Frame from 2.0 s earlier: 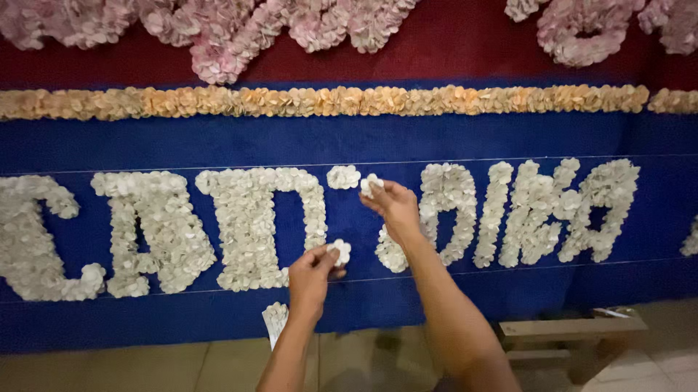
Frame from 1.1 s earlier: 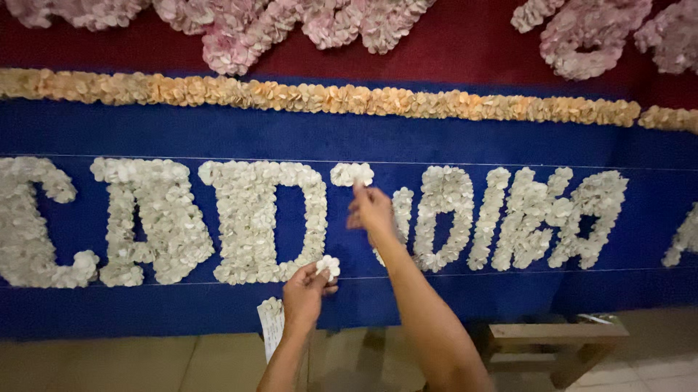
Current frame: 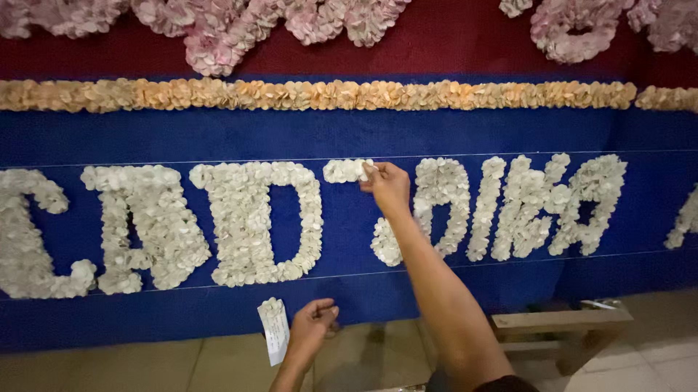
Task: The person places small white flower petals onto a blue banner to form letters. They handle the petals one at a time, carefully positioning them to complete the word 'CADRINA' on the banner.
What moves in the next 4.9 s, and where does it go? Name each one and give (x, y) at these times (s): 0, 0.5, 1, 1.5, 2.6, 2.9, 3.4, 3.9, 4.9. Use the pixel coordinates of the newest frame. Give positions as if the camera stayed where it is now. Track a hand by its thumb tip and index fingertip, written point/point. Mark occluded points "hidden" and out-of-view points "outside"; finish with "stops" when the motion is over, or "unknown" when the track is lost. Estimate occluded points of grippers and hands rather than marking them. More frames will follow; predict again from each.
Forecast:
white fabric flower: hidden (392, 191) (387, 181) (378, 172) stops
white fabric flower: hidden hidden hidden hidden (342, 199) (337, 189) (335, 186) (335, 186) hidden
white fabric flower: hidden hidden hidden hidden hidden hidden hidden (350, 224) (349, 200)
left hand: (335, 310)/(333, 303) (334, 312)/(334, 309) (340, 316)/(338, 313) (342, 319)/(338, 315) (341, 323)/(341, 317) (344, 325)/(341, 319) (343, 322)/(341, 315) (342, 281)/(339, 271) (338, 226)/(342, 240)
right hand: (365, 167)/(367, 171) (392, 191)/(400, 185) (390, 181)/(386, 180) (379, 170)/(376, 171) (345, 197)/(342, 194) (340, 186)/(338, 183) (370, 202)/(390, 197) (352, 223)/(349, 218) (350, 199)/(347, 198)

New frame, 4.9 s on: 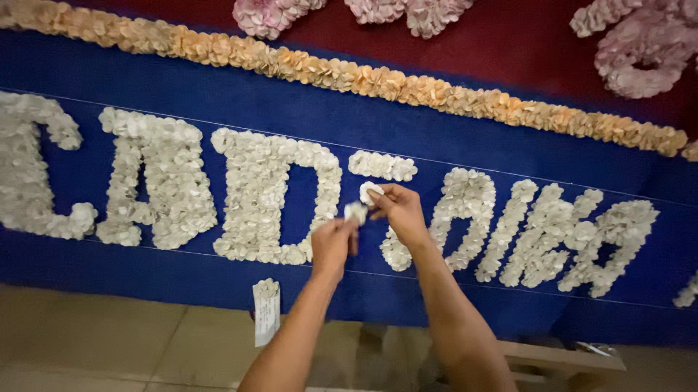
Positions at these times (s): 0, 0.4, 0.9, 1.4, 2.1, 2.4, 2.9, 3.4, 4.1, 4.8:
white fabric flower: (371, 194) (363, 179) (362, 180) hidden hidden hidden hidden hidden hidden hidden
white fabric flower: (356, 213) (343, 254) (353, 224) (360, 194) (361, 187) (361, 187) (361, 187) (361, 187) (361, 187) hidden
white fabric flower: hidden hidden hidden hidden hidden hidden (342, 255) (352, 232) (356, 208) (355, 195)
white fabric flower: hidden hidden hidden hidden hidden hidden hidden hidden (321, 274) (338, 276)
white fabric flower: hidden hidden hidden hidden hidden hidden hidden (317, 269) (334, 273) (350, 287)
left hand: (355, 219)/(356, 234) (343, 257)/(345, 267) (349, 251)/(351, 247) (346, 295)/(348, 296) (353, 301)/(354, 307) (357, 301)/(357, 303) (335, 269)/(335, 259) (324, 268)/(325, 262) (329, 270)/(325, 263) (343, 281)/(343, 272)
right hand: (372, 193)/(369, 192) (363, 175)/(374, 180) (358, 221)/(354, 221) (363, 191)/(361, 189) (388, 222)/(404, 211) (401, 238)/(396, 229) (347, 257)/(340, 255) (355, 230)/(350, 230) (357, 207)/(357, 208) (343, 276)/(338, 270)

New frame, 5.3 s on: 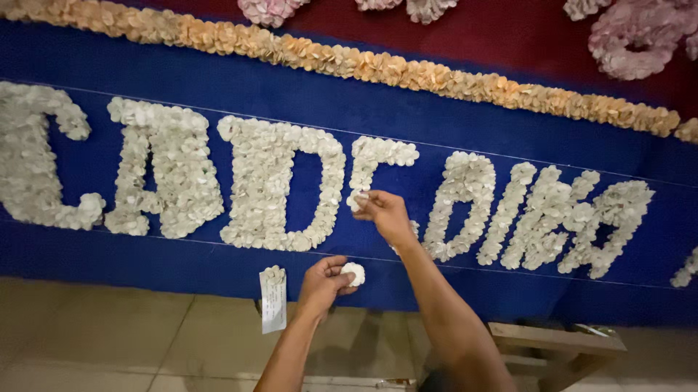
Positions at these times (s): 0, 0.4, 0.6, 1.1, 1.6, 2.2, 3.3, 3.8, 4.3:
white fabric flower: (352, 274) (352, 272) (350, 265) (357, 212) (358, 203) (356, 204) hidden hidden hidden
white fabric flower: hidden hidden hidden hidden hidden (360, 254) (356, 211) (356, 213) hidden
white fabric flower: hidden hidden hidden hidden hidden (355, 263) (350, 265) (355, 238) (353, 222)
right hand: (360, 199)/(357, 197) (362, 191)/(380, 196) (353, 255)/(348, 251) (362, 210)/(359, 205) (367, 203)/(384, 210) (362, 255)/(368, 257) (357, 207)/(370, 211) (357, 237)/(354, 235) (357, 220)/(353, 214)

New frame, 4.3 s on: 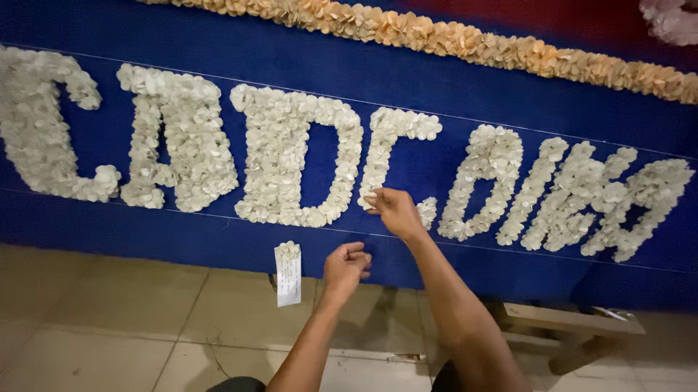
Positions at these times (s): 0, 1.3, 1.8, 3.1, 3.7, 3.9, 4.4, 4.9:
white fabric flower: hidden (364, 221) (367, 205) stops
white fabric flower: hidden hidden hidden (366, 253) (382, 243) (382, 246) (372, 230) (365, 228)
white fabric flower: hidden hidden hidden (432, 205) (420, 213) (406, 185) (403, 162) (403, 141)
white fabric flower: hidden hidden hidden hidden hidden (398, 195) (383, 218) (377, 215)
left hand: (368, 257)/(362, 245) (368, 259)/(361, 253) (375, 266)/(368, 257) (363, 251)/(365, 257) (398, 242)/(396, 239) (393, 241)/(390, 236) (385, 223)/(386, 225) (378, 220)/(378, 226)
right hand: (372, 198)/(368, 193) (367, 221)/(364, 217) (369, 205)/(371, 200) (413, 239)/(412, 232) (422, 208)/(422, 208) (409, 186)/(406, 181) (406, 160)/(401, 158) (402, 141)/(416, 151)

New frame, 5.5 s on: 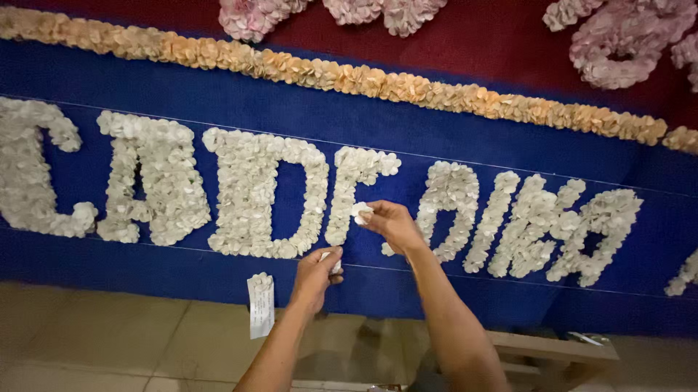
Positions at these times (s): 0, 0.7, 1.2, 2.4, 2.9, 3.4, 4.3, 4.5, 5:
white fabric flower: (333, 261) (354, 264) (324, 289) (338, 312) (348, 271) hidden hidden hidden hidden
white fabric flower: (361, 213) (379, 215) (385, 212) stops
white fabric flower: hidden hidden hidden (424, 210) (377, 230) (354, 209) (360, 203) (360, 203) hidden
white fabric flower: hidden hidden hidden hidden (372, 244) (341, 270) (345, 273) (352, 260) (362, 210)
left hand: (339, 250)/(343, 253) (361, 254)/(364, 255) (328, 275)/(331, 276) (343, 297)/(347, 300) (363, 265)/(355, 253) (339, 272)/(343, 277) (343, 280)/(346, 278) (340, 276)/(345, 275) (337, 276)/(341, 276)
right hand: (365, 212)/(362, 208) (382, 212)/(383, 210) (384, 254)/(388, 249) (422, 211)/(433, 211) (381, 238)/(380, 232) (358, 210)/(353, 207) (346, 273)/(343, 274) (354, 257)/(348, 257) (355, 209)/(359, 208)

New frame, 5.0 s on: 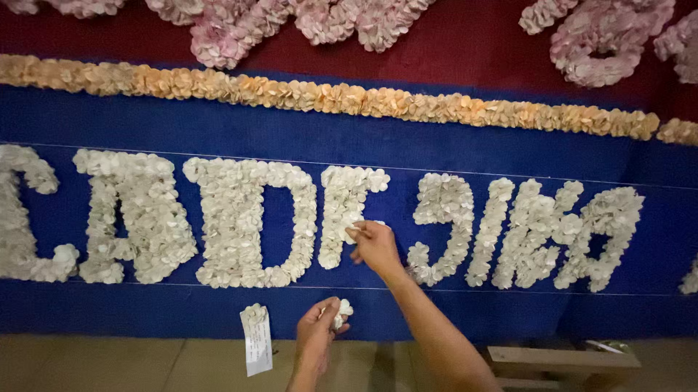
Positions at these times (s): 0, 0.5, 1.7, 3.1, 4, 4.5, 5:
white fabric flower: (378, 224) (378, 224) (378, 224) (378, 224) (373, 235) (345, 272) (346, 260)
white fabric flower: (344, 310) (339, 307) (349, 240) hidden hidden hidden hidden
white fabric flower: (338, 322) (334, 320) hidden (346, 261) (348, 250) (348, 250) hidden
left hand: (336, 302)/(340, 301) (324, 299)/(336, 301) (324, 298)/(333, 306) (333, 307)/(335, 300) (340, 319)/(342, 308) stops
right hand: (348, 231)/(353, 229) (337, 294)/(337, 296) (346, 247)/(355, 261) (351, 260)/(348, 257) (379, 238)/(387, 231) (350, 271)/(348, 269) (346, 260)/(357, 267)

